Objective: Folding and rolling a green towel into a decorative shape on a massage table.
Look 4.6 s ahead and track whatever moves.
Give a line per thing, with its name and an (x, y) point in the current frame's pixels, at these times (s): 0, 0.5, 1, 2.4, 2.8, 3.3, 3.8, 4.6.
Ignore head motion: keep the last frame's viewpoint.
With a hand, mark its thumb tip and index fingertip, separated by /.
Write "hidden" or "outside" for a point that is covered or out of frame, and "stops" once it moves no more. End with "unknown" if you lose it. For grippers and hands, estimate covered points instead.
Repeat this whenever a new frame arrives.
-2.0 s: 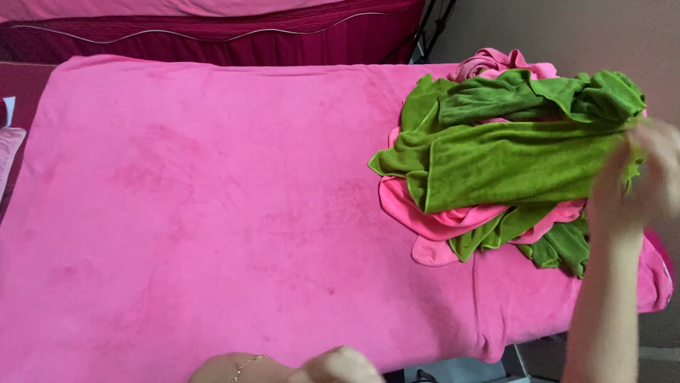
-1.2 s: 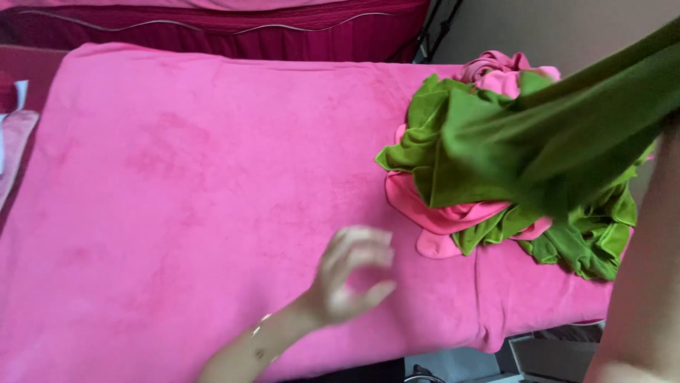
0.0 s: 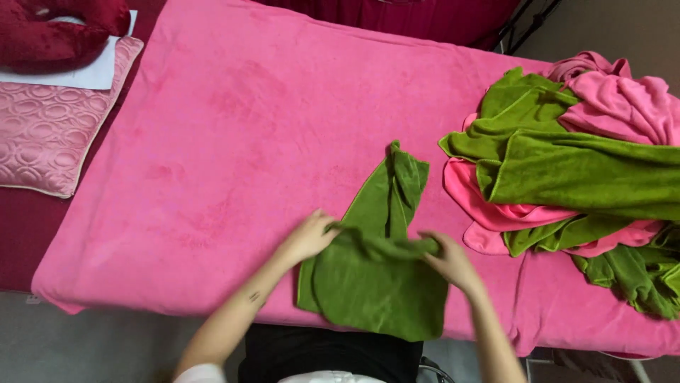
green towel: (377, 261) (372, 256) (362, 296) (365, 205) (363, 204) (358, 203) (351, 287) (353, 89)
left hand: (336, 236)/(335, 226) (322, 236)/(316, 234) (322, 306)/(327, 301) (307, 248)/(318, 238) (297, 207)/(312, 197) (307, 213)/(310, 210) (253, 263)/(267, 258) (279, 148)/(290, 133)
right hand: (421, 261)/(419, 234) (426, 271)/(442, 270) (388, 294)/(388, 283) (418, 247)/(405, 239) (403, 209)/(400, 184) (409, 219)/(402, 212) (438, 299)/(432, 283) (435, 150)/(417, 137)

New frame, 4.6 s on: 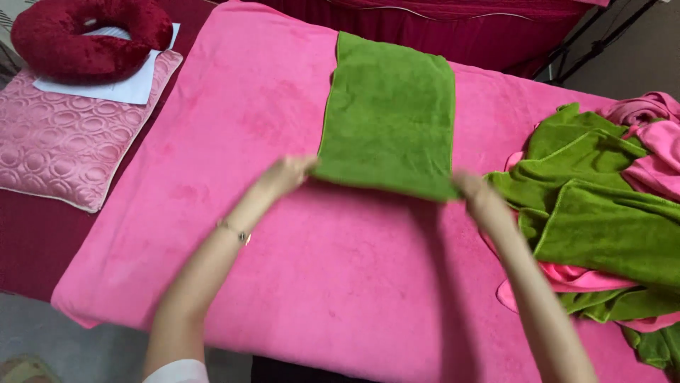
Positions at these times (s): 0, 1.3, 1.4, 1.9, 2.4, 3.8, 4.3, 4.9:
green towel: (388, 119) (374, 193) (373, 199) (372, 207) (372, 207) (372, 207) (372, 203) (367, 193)
left hand: (305, 173)/(318, 160) (260, 307)/(281, 297) (262, 316)/(279, 305) (298, 295)/(300, 277) (358, 204)/(333, 178) (347, 305)/(326, 269) (284, 340)/(278, 315) (268, 339)/(265, 329)
right hand: (471, 192)/(452, 177) (429, 347)/(412, 322) (427, 358)/(412, 329) (430, 335)/(426, 311) (391, 206)/(409, 187) (368, 326)/(385, 291) outside/(428, 352) (427, 257)/(425, 256)

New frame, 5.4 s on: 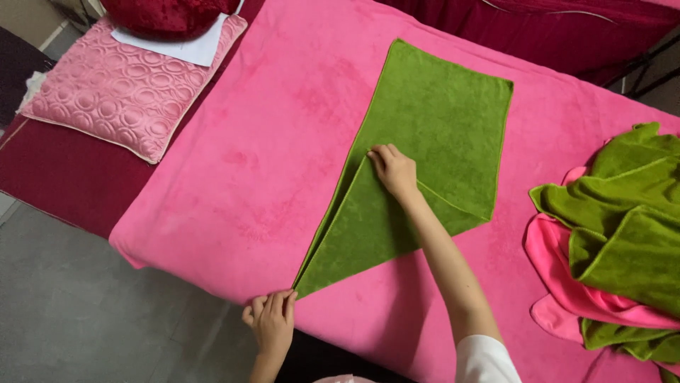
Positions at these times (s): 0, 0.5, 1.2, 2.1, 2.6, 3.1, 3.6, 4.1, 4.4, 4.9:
left hand: (295, 295)/(292, 294) (292, 287)/(290, 294) (293, 285)/(287, 294) (292, 283)/(284, 295) (308, 270)/(290, 254) (382, 241)/(362, 203) (377, 232)/(359, 201) (369, 162)/(356, 154) (360, 157)/(352, 155) (412, 221)/(395, 189)
right hand: (369, 153)/(373, 150) (358, 156)/(366, 157) (356, 154)/(365, 156) (356, 150)/(366, 152) (376, 213)/(391, 185) (425, 217)/(448, 195) (426, 218)/(447, 197) (459, 209)/(468, 210) (463, 207)/(471, 211) (411, 226)/(421, 202)

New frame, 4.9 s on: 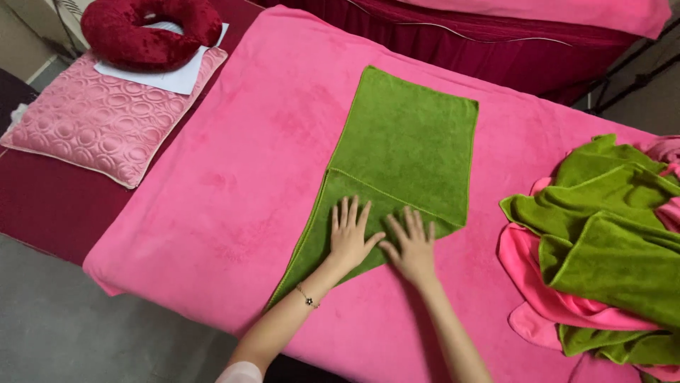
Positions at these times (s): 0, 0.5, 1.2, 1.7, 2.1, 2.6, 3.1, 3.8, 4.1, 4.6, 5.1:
green towel: (391, 186) (391, 186) (391, 187) (390, 188) (390, 186) (389, 187) (387, 193) (369, 217) (356, 230) stops
left hand: (384, 233)/(366, 203) (331, 273)/(316, 240) (270, 314)/(264, 321) (267, 309)/(259, 317) (299, 310)/(310, 293) (279, 315)/(282, 298) (255, 320)/(258, 315) (183, 307)/(189, 302) (155, 300)/(162, 295) (256, 266)/(235, 252) (341, 237)/(308, 212)
right hand: (384, 238)/(392, 215) (419, 243)/(432, 216) (333, 175)/(334, 170) (335, 194)/(340, 179) (410, 240)/(410, 212) (448, 235)/(439, 222) (462, 236)/(448, 225) (429, 285)/(419, 274) (399, 312)/(396, 306) (396, 276)/(394, 261) (418, 189)/(424, 172)

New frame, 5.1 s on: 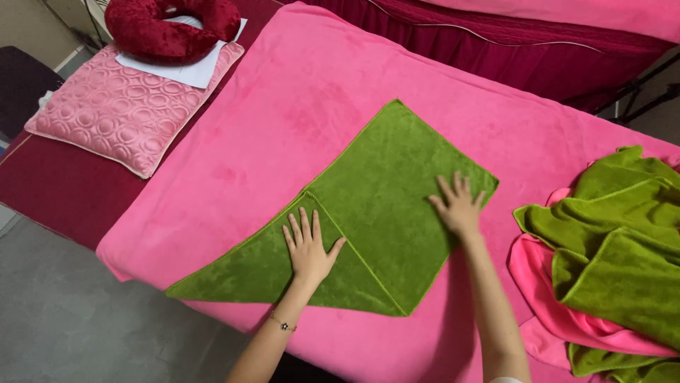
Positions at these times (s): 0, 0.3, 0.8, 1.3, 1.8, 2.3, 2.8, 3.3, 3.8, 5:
green towel: (363, 229) (363, 229) (358, 230) (360, 232) (361, 232) (354, 223) (328, 228) (324, 226) (325, 220) (329, 218)
left hand: (346, 239)/(315, 212) (363, 272)/(350, 240) (392, 314)/(396, 306) (396, 317)/(396, 314) (397, 321)/(393, 313) (366, 280)/(363, 274) (296, 224)/(292, 227) (288, 220)/(283, 219) (321, 290)/(315, 259) (291, 209)/(289, 211)
right hand: (428, 195)/(435, 177) (485, 177)/(492, 169) (493, 179)/(495, 186) (498, 181)/(500, 185) (498, 183)/(501, 188) (489, 153)/(493, 157) (416, 99)/(422, 100) (398, 103)/(403, 99) (431, 136)/(440, 148) (410, 113)/(415, 118)

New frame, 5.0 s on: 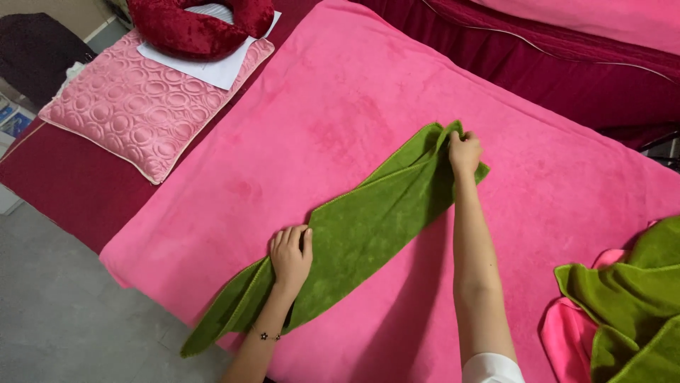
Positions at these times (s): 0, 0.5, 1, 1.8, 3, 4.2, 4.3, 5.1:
green towel: (348, 240) (343, 240) (339, 239) (339, 244) (335, 244) (342, 237) stops
left hand: (310, 230)/(307, 230) (289, 267)/(280, 254) (246, 276)/(230, 284) (204, 295)/(186, 300) (295, 295)/(281, 286) (308, 257)/(286, 244) (306, 291)/(284, 272) (304, 333)/(305, 316)
right hand: (451, 134)/(456, 139) (428, 151)/(436, 139) (330, 252)/(329, 217) (298, 325)/(299, 319) (474, 169)/(485, 171) (436, 126)/(451, 119) (455, 138)/(472, 134) (478, 175)/(492, 175)

